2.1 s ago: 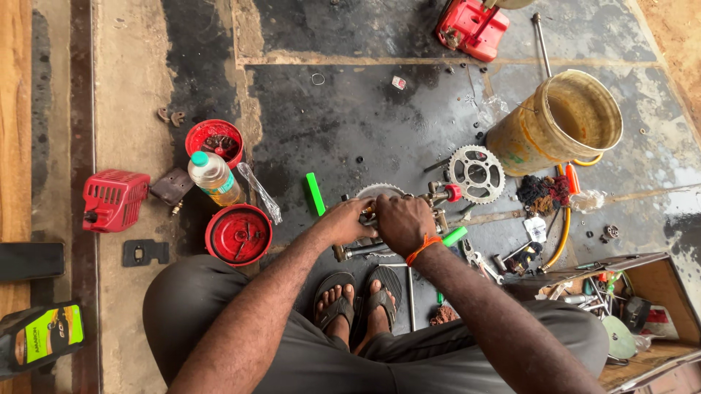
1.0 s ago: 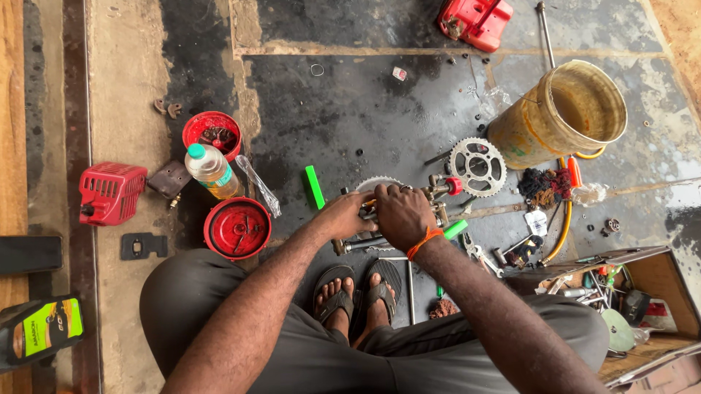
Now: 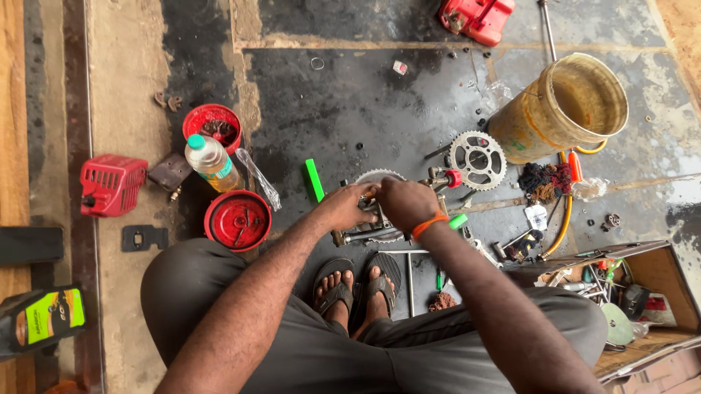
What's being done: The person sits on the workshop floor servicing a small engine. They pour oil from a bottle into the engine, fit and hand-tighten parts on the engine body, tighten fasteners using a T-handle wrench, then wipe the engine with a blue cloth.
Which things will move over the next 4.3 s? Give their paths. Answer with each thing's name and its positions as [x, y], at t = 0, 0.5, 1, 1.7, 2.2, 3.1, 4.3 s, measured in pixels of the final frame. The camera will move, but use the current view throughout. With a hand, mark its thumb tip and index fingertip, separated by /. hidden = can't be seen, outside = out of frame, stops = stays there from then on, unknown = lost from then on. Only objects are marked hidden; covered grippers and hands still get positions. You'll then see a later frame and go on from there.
left hand: [377, 222]/[381, 185] [376, 226]/[386, 185] [385, 239]/[384, 185] [388, 240]/[386, 185] [386, 237]/[386, 187] [372, 225]/[385, 186] [372, 226]/[384, 186]
right hand: [379, 192]/[386, 190] [438, 243]/[426, 238] [401, 231]/[396, 223] [391, 228]/[389, 225] [385, 225]/[394, 223] [377, 226]/[386, 213] [379, 229]/[390, 222]

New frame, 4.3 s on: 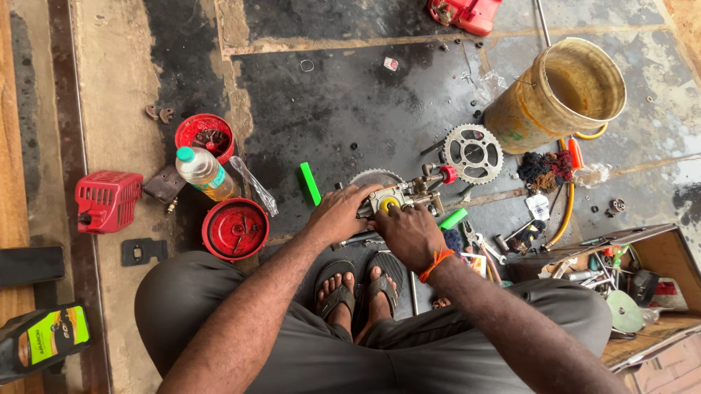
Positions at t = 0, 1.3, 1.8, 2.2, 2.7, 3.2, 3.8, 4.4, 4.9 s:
small metal engine with yellow cap: [390, 204] [388, 208] [387, 212] [387, 217] [387, 221] [391, 213] stops
right hand: [375, 229]/[387, 221] [378, 228]/[385, 223] [458, 195]/[459, 199] [415, 201]/[430, 190] [409, 205]/[417, 203] [443, 255]/[443, 254] [434, 212]/[420, 208] [405, 187]/[403, 180] [407, 189]/[408, 185]

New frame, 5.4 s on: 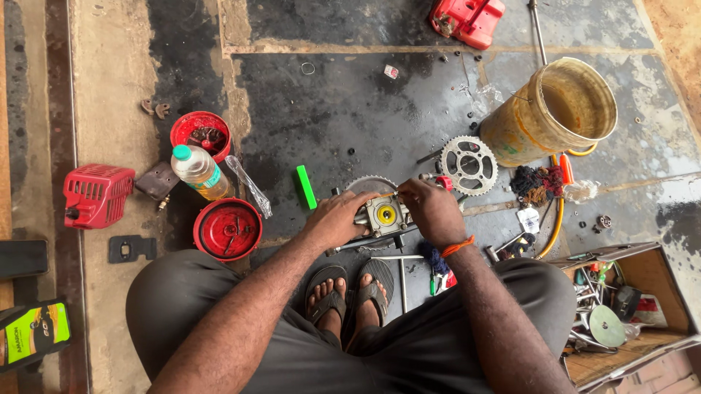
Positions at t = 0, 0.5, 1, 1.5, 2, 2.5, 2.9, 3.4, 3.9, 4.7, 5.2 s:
left hand: [366, 232]/[376, 193] [366, 239]/[377, 193] [380, 249]/[373, 191] [381, 245]/[373, 192] stops
right hand: [402, 199]/[401, 191] [394, 199]/[397, 194] [387, 194]/[399, 192] [389, 195]/[399, 191] [387, 195]/[400, 196] [386, 197]/[400, 195] [387, 197]/[400, 195] [387, 193]/[399, 196] [387, 196]/[401, 200] [387, 197]/[397, 198] [388, 203]/[394, 197]

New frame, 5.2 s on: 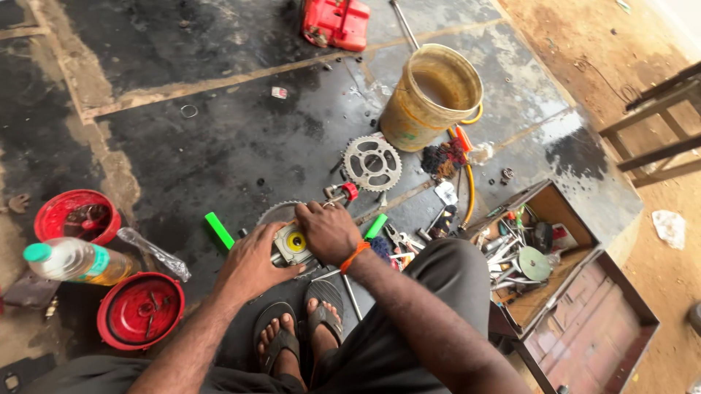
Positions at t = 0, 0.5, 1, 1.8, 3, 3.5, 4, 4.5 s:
small metal engine with yellow cap: [296, 243] [294, 240] [290, 239] [278, 246] [293, 238] [298, 234] stops
steel T-handle wrench: [352, 297] [352, 297] [352, 297] [352, 297] [437, 252] [426, 207] [358, 224] [339, 218]
left hand: [301, 267]/[283, 223] [297, 263]/[280, 218] [292, 266]/[276, 222] [282, 274]/[265, 225] [296, 263]/[280, 219] [302, 261]/[280, 218] [308, 260]/[283, 218] [310, 260]/[284, 218]
right hand: [299, 224]/[305, 217] [297, 226]/[315, 207] [420, 309]/[396, 292] [351, 296]/[356, 289] [438, 247]/[424, 265] [544, 154]/[512, 203] [442, 146]/[436, 201] [366, 126]/[373, 112]

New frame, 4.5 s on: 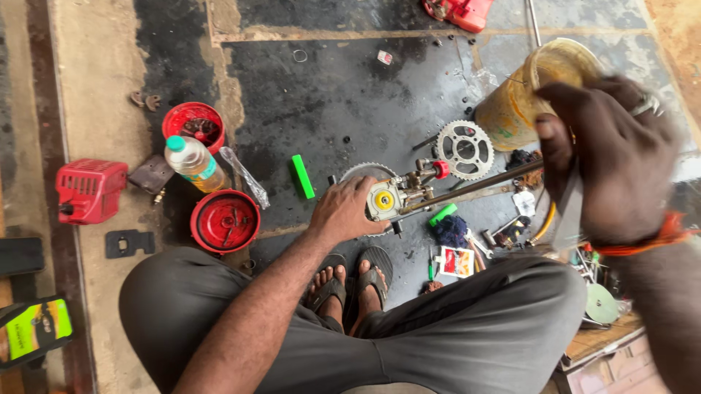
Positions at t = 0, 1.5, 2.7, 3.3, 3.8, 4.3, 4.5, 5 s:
steel T-handle wrench: [493, 182] [488, 194] [442, 149] [420, 154] [428, 145] [436, 141] [440, 136] [428, 151]
right hand: [546, 96]/[550, 85] [555, 130]/[579, 162] [627, 68]/[507, 122] [542, 62]/[469, 87] [476, 93]/[478, 44] [476, 49]/[476, 31] [494, 44]/[485, 23] [455, 117]/[510, 96]

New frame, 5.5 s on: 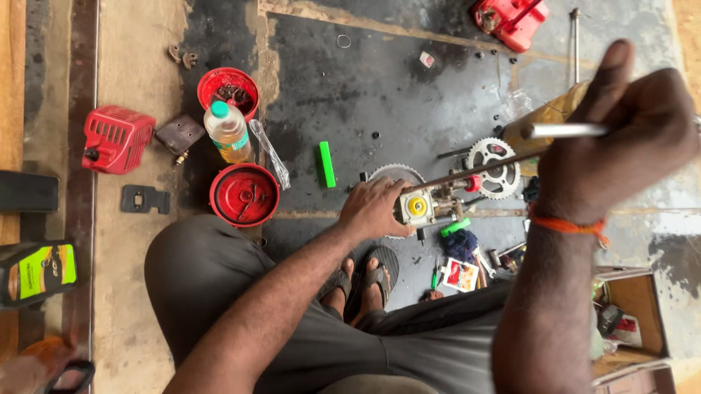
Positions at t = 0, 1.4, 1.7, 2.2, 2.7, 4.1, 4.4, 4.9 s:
steel T-handle wrench: [493, 165] [502, 170] [501, 172] [495, 165] [502, 170] [553, 222] [554, 220] [547, 221]
right hand: [617, 52]/[616, 123] [661, 112]/[586, 104] [669, 116]/[602, 110] [580, 118]/[558, 96] [514, 205]/[546, 147] outside/[607, 207] [620, 199]/[636, 193] [670, 185]/[623, 199]

